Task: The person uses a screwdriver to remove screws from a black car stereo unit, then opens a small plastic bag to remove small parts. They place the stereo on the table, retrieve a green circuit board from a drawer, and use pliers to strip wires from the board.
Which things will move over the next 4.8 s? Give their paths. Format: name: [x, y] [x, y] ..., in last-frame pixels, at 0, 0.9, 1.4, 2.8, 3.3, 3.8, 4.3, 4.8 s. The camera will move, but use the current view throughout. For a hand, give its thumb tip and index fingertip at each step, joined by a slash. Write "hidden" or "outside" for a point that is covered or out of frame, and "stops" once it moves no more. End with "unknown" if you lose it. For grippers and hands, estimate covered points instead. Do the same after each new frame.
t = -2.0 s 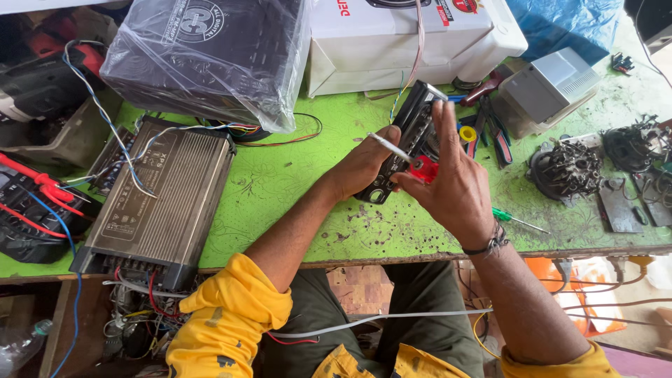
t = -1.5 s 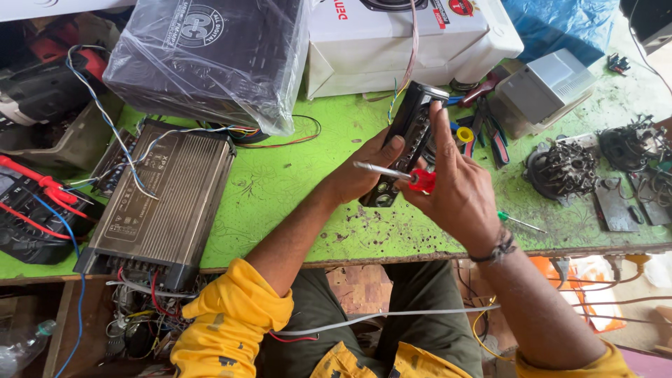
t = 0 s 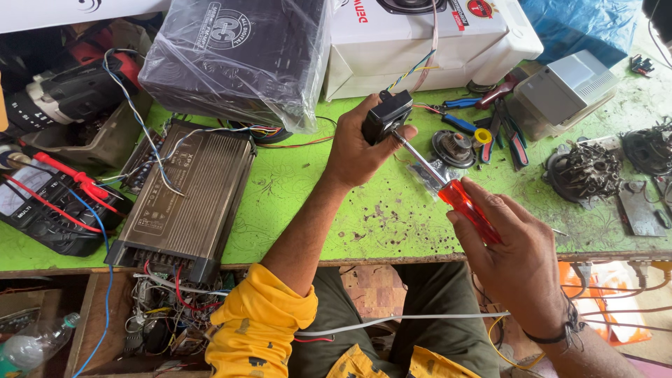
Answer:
black car stereo faceplate with wires: [386, 117] [400, 129] [389, 154] [384, 146] [363, 171] stops
red-handled screwdriver: [452, 193] [458, 207] [520, 203] [512, 161] stops
small clear plastic parts bag: [428, 176] [428, 176] [428, 176] [428, 176] [433, 166] [437, 158] [469, 173] [461, 155]
left hand: [414, 132]/[406, 109] [424, 140]/[414, 110] [386, 106]/[412, 112] [383, 92]/[408, 113] [346, 195]/[314, 158] [353, 186]/[326, 158] [363, 215]/[358, 203] [464, 186]/[427, 143]
right hand: [454, 219]/[465, 182] [487, 206]/[450, 223] [516, 229]/[540, 191] [367, 225]/[390, 173] [426, 153]/[418, 147] [434, 168]/[443, 163] [477, 171]/[470, 167] [462, 180]/[453, 164]

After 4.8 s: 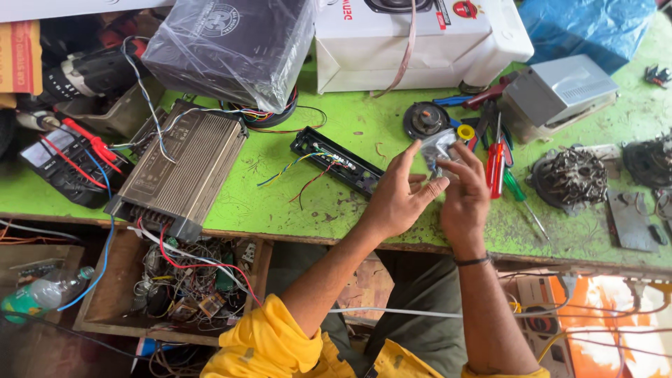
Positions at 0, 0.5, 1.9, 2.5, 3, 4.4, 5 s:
small clear plastic parts bag: [439, 150] [430, 164] [428, 323] [409, 309] [394, 297] [364, 137] [366, 124]
left hand: [444, 182]/[414, 139] [421, 202]/[412, 162] [435, 336]/[429, 306] [446, 374]/[445, 350] [417, 306]/[414, 294] [365, 144]/[353, 138] [363, 123]/[357, 121]
right hand: [450, 180]/[441, 163] [434, 175]/[448, 152] [444, 324]/[449, 306] [520, 325]/[530, 322] outside [385, 149]/[389, 150] [376, 154]/[386, 134]

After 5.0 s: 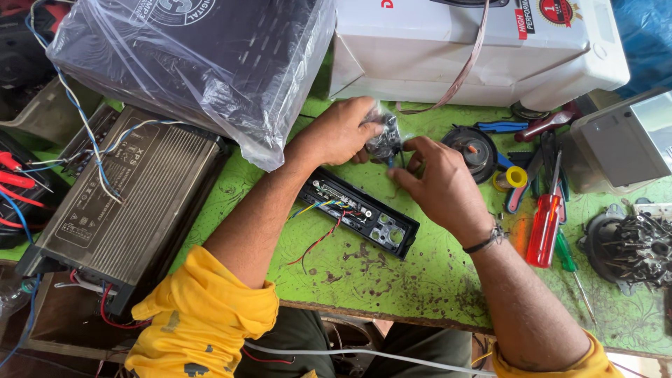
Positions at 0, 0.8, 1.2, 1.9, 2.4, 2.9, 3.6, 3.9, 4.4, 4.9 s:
small clear plastic parts bag: [384, 134] [382, 126] [382, 135] [383, 114] [387, 125] [390, 117] [385, 114] [389, 114] [387, 121] [381, 123]
small circuit board with blue potentiometer: hidden hidden hidden [399, 139] [401, 151] [395, 145] [398, 147] [414, 152] [407, 145] [412, 140]
left hand: [380, 130]/[372, 124] [376, 145]/[378, 131] [378, 132]/[375, 136] [387, 134]/[380, 112] [378, 142]/[387, 96] [385, 157]/[384, 136] [378, 155]/[374, 143] [366, 133]/[368, 129] [383, 134]/[395, 120] [360, 134]/[375, 117]
right hand: [393, 174]/[407, 149] [392, 175]/[412, 143] [399, 163]/[406, 131] [411, 147]/[404, 123] [418, 146]/[405, 137] [405, 141]/[407, 131] [409, 143]/[407, 138] [427, 148]/[413, 139] [399, 155]/[408, 133] [429, 150]/[432, 145]

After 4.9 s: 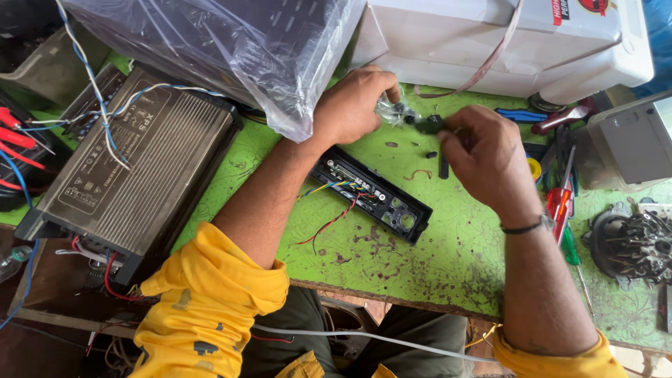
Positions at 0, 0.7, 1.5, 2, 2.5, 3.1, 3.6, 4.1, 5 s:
small clear plastic parts bag: [393, 107] [402, 105] [415, 107] [432, 115] hidden hidden hidden hidden hidden
left hand: [371, 117]/[388, 100] [403, 112]/[414, 83] [412, 104]/[413, 95] [423, 121]/[422, 114] [448, 118]/[437, 104] outside outside outside outside
right hand: [442, 136]/[446, 132] [431, 132]/[441, 107] [437, 123]/[444, 116] [470, 125]/[454, 122] unknown

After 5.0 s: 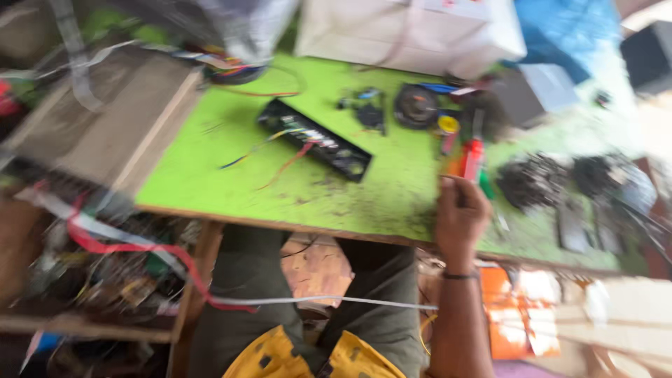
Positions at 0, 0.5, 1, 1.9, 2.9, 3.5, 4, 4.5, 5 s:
black car stereo faceplate with wires: [314, 140] [314, 140] [328, 154] [318, 150] [317, 144] stops
small black square plate: [369, 116] [369, 116] [369, 116] [369, 116] [412, 156] [384, 169] stops
left hand: [272, 351]/[253, 347] [253, 263]/[237, 239] [293, 139]/[276, 108] [284, 131]/[278, 122] [235, 101]/[239, 100] [242, 101]/[239, 99] [248, 98]/[247, 99] [253, 98]/[251, 100] [256, 101]/[254, 102]
right hand: [452, 182]/[450, 185] [416, 186]/[420, 177] [363, 184]/[378, 144] [373, 171]/[389, 142] [419, 147]/[422, 135] [423, 200]/[418, 204] [407, 216]/[405, 217] [403, 198]/[404, 196] [408, 200]/[411, 196]

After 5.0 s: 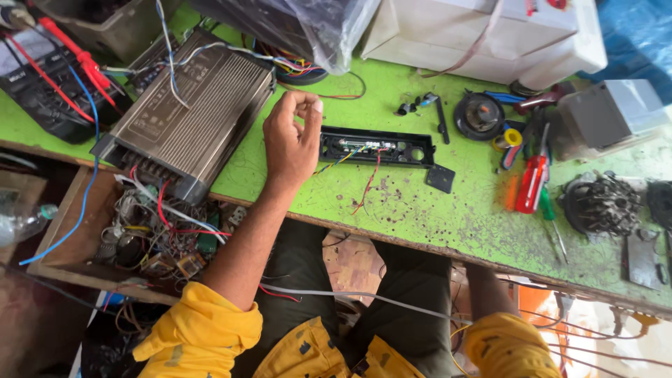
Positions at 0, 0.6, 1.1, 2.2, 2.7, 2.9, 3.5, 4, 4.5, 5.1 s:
blue and white bag with black lining: [121, 331] [121, 331] [121, 331] [121, 331] [121, 331] [121, 331] [121, 331] [121, 331] [87, 354] [105, 332]
left hand: [319, 100]/[316, 101] [330, 112]/[322, 109] [333, 105]/[327, 103] [349, 96]/[336, 97] [352, 99]/[339, 101] [354, 98]/[341, 102] [382, 98]/[367, 89] [162, 281]/[163, 289] [74, 311]/[87, 308] [15, 348]/[35, 339]
right hand: [452, 206]/[455, 202] [441, 207]/[446, 201] [443, 222]/[450, 214] [390, 242]/[413, 221] [391, 232]/[439, 217] [407, 229]/[463, 219] [437, 211]/[435, 206] [441, 209]/[422, 195] [442, 212]/[421, 201] [451, 287]/[430, 272]

